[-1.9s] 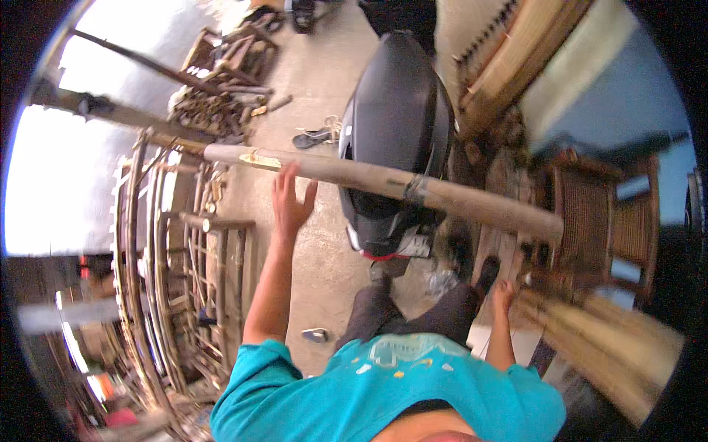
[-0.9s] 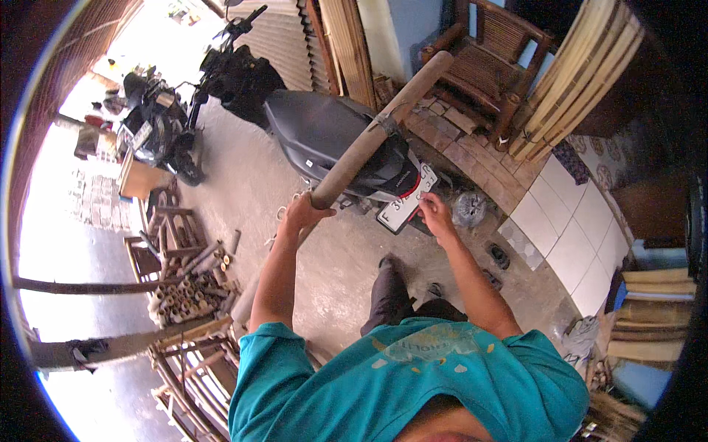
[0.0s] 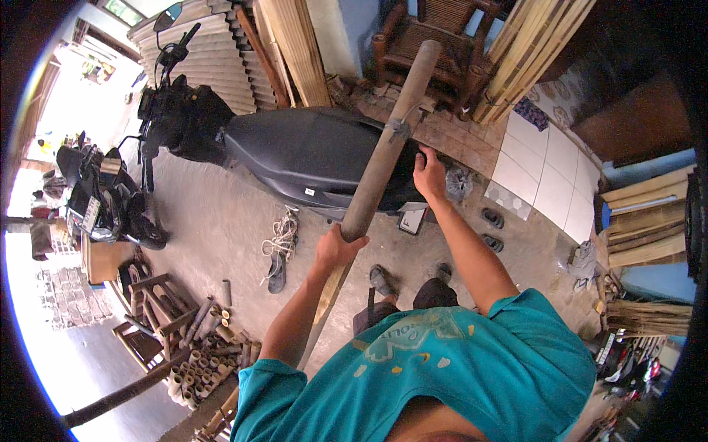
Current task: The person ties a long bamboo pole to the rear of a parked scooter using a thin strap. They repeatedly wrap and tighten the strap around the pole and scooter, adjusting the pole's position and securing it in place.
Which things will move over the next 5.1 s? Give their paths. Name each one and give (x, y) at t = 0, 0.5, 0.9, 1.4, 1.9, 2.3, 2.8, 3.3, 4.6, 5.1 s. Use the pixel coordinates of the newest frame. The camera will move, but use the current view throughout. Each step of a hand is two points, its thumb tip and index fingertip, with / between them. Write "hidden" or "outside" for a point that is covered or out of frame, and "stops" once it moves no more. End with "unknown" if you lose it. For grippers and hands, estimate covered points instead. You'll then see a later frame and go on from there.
long bamboo pole: (354, 227) (355, 222) (353, 200) (313, 195) (313, 220) (340, 206) (355, 193) (371, 191) stops
thin dark rubber strap: hidden hidden hidden hidden (451, 173) (485, 216) (517, 213) (484, 210) (495, 189) (459, 91)
large knife with dark handle: hidden hidden hidden hidden hidden hidden hidden hidden (478, 36) (451, 46)
left hand: (365, 240)/(341, 233) (361, 228)/(341, 211) (370, 196)/(346, 194) (330, 212)/(303, 216) (326, 224)/(298, 228) (361, 201)/(333, 202) (375, 196)/(352, 178) (413, 230)/(416, 238) (471, 210)/(464, 207) (453, 87)/(458, 98)
right hand: (418, 155)/(422, 149) (416, 155)/(421, 148) (432, 175)/(442, 161) (458, 196)/(461, 195) (457, 185)/(456, 183) (504, 210)/(505, 210) (532, 214)/(530, 219) (544, 204)/(544, 203) (506, 149)/(507, 150) (445, 68)/(446, 66)

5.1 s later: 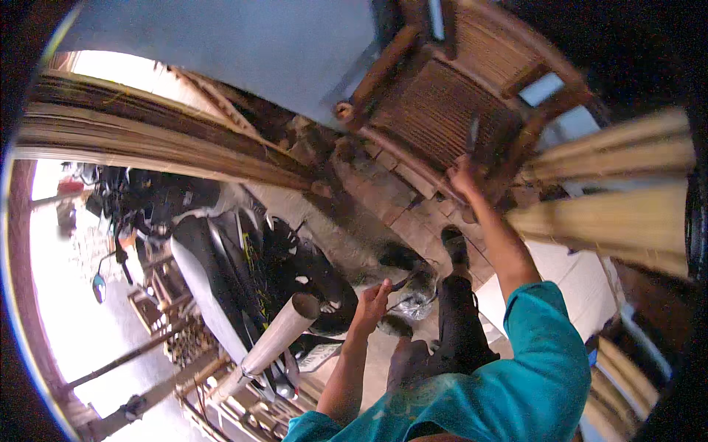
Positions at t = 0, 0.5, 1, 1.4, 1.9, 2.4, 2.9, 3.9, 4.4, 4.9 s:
long bamboo pole: (257, 359) (257, 359) (257, 359) (257, 359) (257, 359) (257, 359) (257, 359) (245, 379) (253, 374) (246, 379)
thin dark rubber strap: (400, 284) (376, 271) (403, 272) (424, 249) (399, 281) (329, 392) (290, 406) (276, 372) (275, 380) (275, 383)
large knife with dark handle: (472, 138) (436, 189) (366, 276) (417, 235) (489, 117) (451, 160) (451, 160) hidden hidden hidden
left hand: (388, 283)/(393, 294) (365, 252)/(373, 255) (409, 303)/(406, 295) (425, 278)/(426, 280) (407, 304)/(407, 303) (344, 399)/(348, 392) (274, 427)/(270, 419) (241, 368)/(246, 361) (255, 353)/(263, 349) (254, 356)/(262, 352)
right hand: (452, 167)/(458, 160) (469, 194)/(468, 174) (432, 255)/(397, 254) (467, 203)/(441, 192) (487, 137)/(484, 121) (346, 394)/(337, 378) (305, 411)/(307, 410) (282, 371)/(282, 366) (276, 366)/(275, 368) (275, 364)/(275, 368)

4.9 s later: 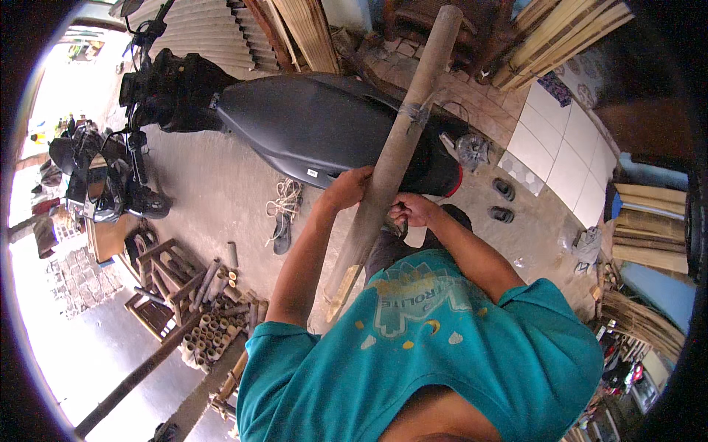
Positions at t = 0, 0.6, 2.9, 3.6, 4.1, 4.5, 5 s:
long bamboo pole: (382, 190) (384, 195) (384, 195) (382, 186) (386, 194) (386, 193) (386, 204)
thin dark rubber strap: (400, 227) (325, 165) (366, 75) (401, 142) (412, 146) (468, 73) (341, 136)
left hand: (366, 186)/(377, 174) (324, 178)/(332, 176) (367, 172)/(365, 175) (354, 168)/(370, 180) (359, 167)/(374, 176) (358, 167)/(373, 180) (361, 168)/(383, 183)
right hand: (391, 199)/(392, 205) (407, 225)/(401, 209) outside (382, 219)/(379, 204) (421, 191)/(426, 196) (458, 164)/(458, 172) (372, 194)/(370, 189)

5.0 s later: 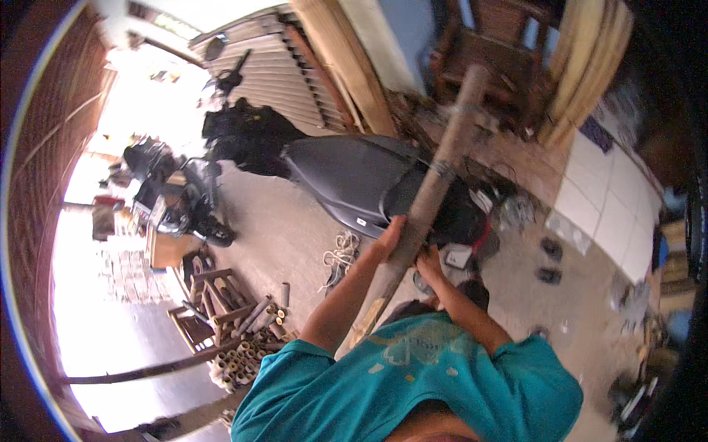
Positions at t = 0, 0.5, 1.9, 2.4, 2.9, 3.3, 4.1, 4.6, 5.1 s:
thin dark rubber strap: (393, 188) (403, 174) (494, 284) (429, 246) (488, 281) (478, 293) (498, 293) (412, 204) (353, 174)
left hand: (405, 215)/(424, 231) (409, 209)/(419, 226) (431, 229)/(411, 217) (427, 228)/(406, 215) (426, 227)/(405, 214) (421, 229)/(398, 216) (424, 229)/(402, 214) (407, 211)/(411, 214) (364, 176)/(378, 189)
right hand: (415, 242)/(415, 238) (423, 238)/(426, 237) (559, 338)/(540, 329) (435, 253)/(439, 249) (523, 342)/(525, 336) (542, 360)/(552, 358) (537, 333)/(544, 329) (429, 258)/(432, 247) (434, 265)/(438, 258)

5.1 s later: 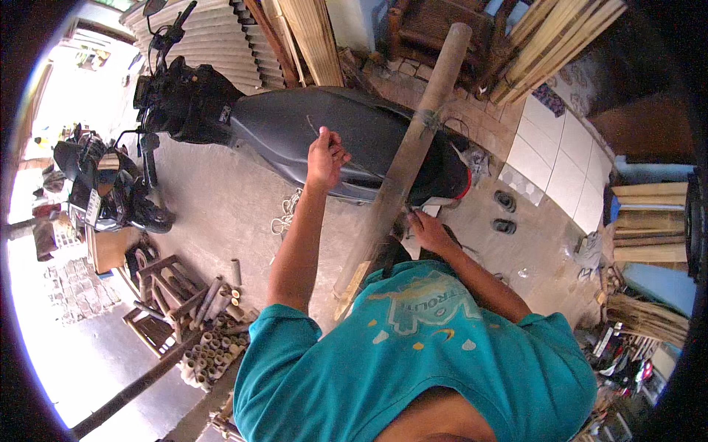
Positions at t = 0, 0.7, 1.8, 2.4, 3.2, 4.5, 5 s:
long bamboo pole: (392, 199) (392, 199) (392, 195) (395, 187) (404, 183) (378, 199) (377, 194)
thin dark rubber strap: (314, 130) (376, 190) (386, 179) (390, 172) (459, 113) (394, 163) (388, 156)
left hand: (330, 131)/(347, 145) (359, 174)/(380, 180) (394, 188)/(385, 183) (393, 186)/(388, 180) (391, 178)/(388, 175) (373, 168)/(376, 184) (369, 171)/(380, 178)
right hand: (409, 223)/(411, 215) (405, 234)/(414, 236) (342, 166)/(365, 170) (346, 162)/(364, 150) outside (388, 197)/(386, 205) (382, 197)/(378, 194)

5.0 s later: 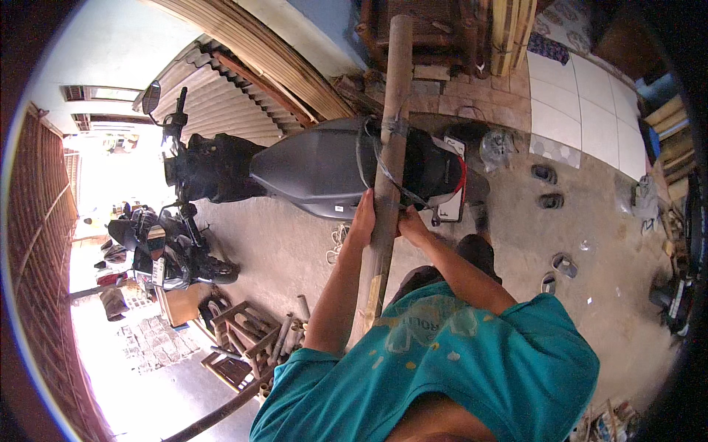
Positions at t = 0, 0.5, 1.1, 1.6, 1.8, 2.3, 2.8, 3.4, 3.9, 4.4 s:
long bamboo pole: (385, 210) (394, 206) (400, 198) (396, 201) (397, 196) (398, 195) (387, 209) stops
thin dark rubber strap: (387, 171) (399, 163) (391, 158) (394, 155) (400, 151) (399, 152) (396, 162) stops
left hand: (368, 192)/(385, 194) (375, 189)/(384, 192) (384, 183)/(396, 186) (377, 184)/(388, 192) (378, 181)/(389, 189) (379, 183)/(393, 191) (399, 194)/(384, 192) (390, 192)/(374, 189) stops
right hand: (392, 211)/(388, 210) (401, 205)/(402, 203) (404, 203)/(404, 198) (400, 203)/(406, 200) (401, 202)/(407, 196) (403, 201)/(403, 199) (402, 208)/(407, 204) (401, 208)/(400, 212) (399, 204)/(399, 206) (399, 208)/(403, 211)

